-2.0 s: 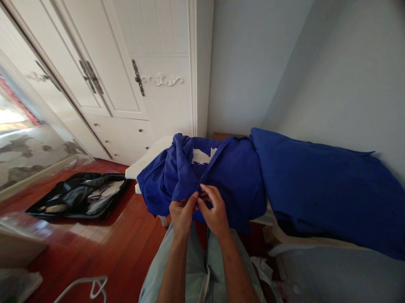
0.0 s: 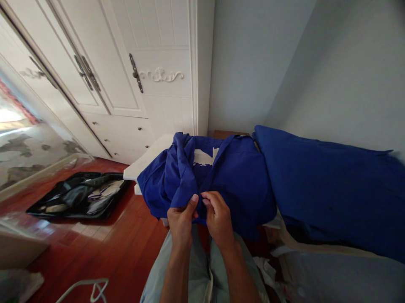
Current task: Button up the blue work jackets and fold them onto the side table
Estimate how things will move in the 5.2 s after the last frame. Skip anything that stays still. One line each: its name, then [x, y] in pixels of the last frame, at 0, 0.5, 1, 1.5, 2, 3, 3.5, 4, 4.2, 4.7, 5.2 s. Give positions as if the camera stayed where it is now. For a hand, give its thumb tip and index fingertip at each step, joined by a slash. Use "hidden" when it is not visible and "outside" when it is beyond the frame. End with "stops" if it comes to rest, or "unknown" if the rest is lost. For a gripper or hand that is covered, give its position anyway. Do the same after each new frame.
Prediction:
left hand: [197, 195]/[195, 206] [202, 197]/[199, 200] [199, 196]/[198, 200] [204, 202]/[197, 191] [195, 196]/[194, 191] [188, 205]/[183, 201] [178, 194]/[186, 191] [191, 197]/[184, 194] [192, 197]/[186, 194] [195, 198]/[194, 197] [194, 200]/[194, 198]
right hand: [207, 199]/[199, 196] [211, 197]/[205, 199] [205, 199]/[204, 202] [205, 199]/[204, 204] [202, 204]/[203, 204] [199, 203]/[200, 200] [199, 184]/[206, 180] [202, 193]/[203, 191] [199, 197]/[199, 195] [199, 199]/[198, 194] [200, 198]/[196, 192]

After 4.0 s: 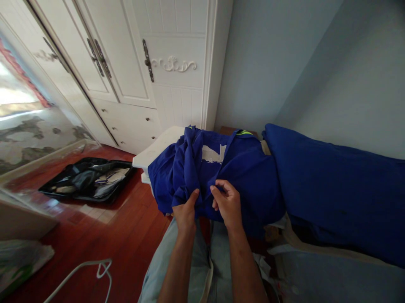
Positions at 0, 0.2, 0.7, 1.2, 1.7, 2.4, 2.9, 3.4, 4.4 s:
left hand: [199, 189]/[192, 185] [201, 189]/[194, 185] [203, 190]/[202, 189] [203, 192]/[203, 189] [207, 191]/[206, 190] [200, 192]/[202, 190] [196, 202]/[192, 213] [206, 193]/[207, 190] [201, 191]/[204, 196]
right hand: [211, 185]/[210, 184] [207, 189]/[207, 187] [208, 191]/[206, 186] [209, 190]/[204, 184] [207, 191]/[205, 184] [204, 193]/[201, 187] [206, 191]/[204, 186] [205, 192]/[204, 189] [208, 193]/[205, 192]

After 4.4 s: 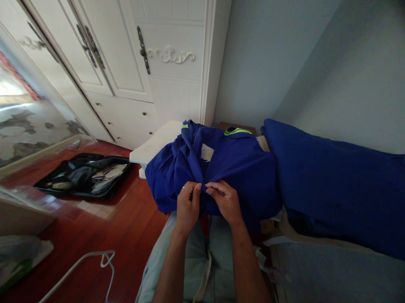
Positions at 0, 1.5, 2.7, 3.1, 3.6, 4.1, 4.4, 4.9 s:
left hand: [199, 185]/[203, 191] [208, 192]/[206, 191] [201, 187]/[202, 184] [191, 175]/[187, 167] [193, 165]/[192, 161] [207, 163]/[203, 156] [208, 164]/[204, 158] [208, 165]/[206, 160]
right hand: [207, 188]/[204, 186] [211, 184]/[208, 190] [207, 195]/[207, 191] [208, 171]/[208, 163] [211, 167]/[209, 169] [213, 168]/[215, 163] [215, 167]/[218, 159] [216, 167]/[216, 159]

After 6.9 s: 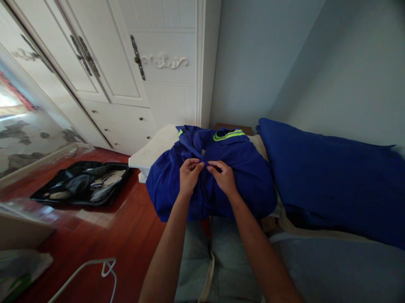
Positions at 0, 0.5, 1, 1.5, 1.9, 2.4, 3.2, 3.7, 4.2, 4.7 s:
left hand: [204, 163]/[200, 162] [204, 165]/[202, 162] [206, 164]/[208, 165] [206, 164]/[207, 165] [206, 164]/[208, 165] [205, 163]/[204, 161] [202, 165]/[204, 161] [202, 164]/[205, 162] stops

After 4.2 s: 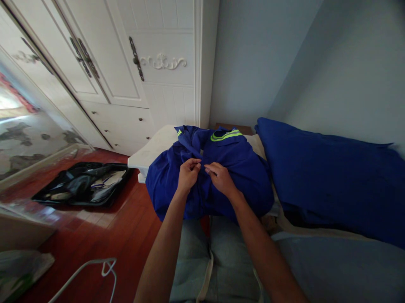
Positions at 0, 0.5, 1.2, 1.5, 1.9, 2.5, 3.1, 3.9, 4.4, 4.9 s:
left hand: [201, 165]/[202, 162] [202, 167]/[203, 164] [206, 170]/[203, 163] [206, 171]/[203, 164] [194, 150]/[190, 151] [181, 143]/[180, 146] [206, 147]/[205, 149] [209, 148]/[208, 151] [168, 145]/[164, 147] [166, 133]/[162, 141]
right hand: [206, 169]/[201, 168] [207, 169]/[202, 171] [208, 167]/[205, 170] [208, 168]/[205, 172] [206, 160]/[206, 162] [206, 155]/[207, 157] [212, 141]/[213, 143] [209, 149]/[209, 150] [221, 140]/[221, 139] [245, 159]/[249, 155]

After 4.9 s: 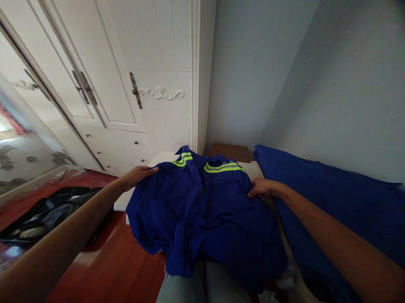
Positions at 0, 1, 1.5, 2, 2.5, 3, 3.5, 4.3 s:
blue work jacket with neon stripes: [206, 212] [210, 210] [211, 211] [212, 212] [207, 210] [207, 203] [208, 218] [210, 209]
left hand: [162, 171]/[157, 178] [149, 158]/[147, 161] unknown
right hand: [249, 198]/[253, 193] [281, 148]/[279, 141] [285, 147]/[280, 147] unknown

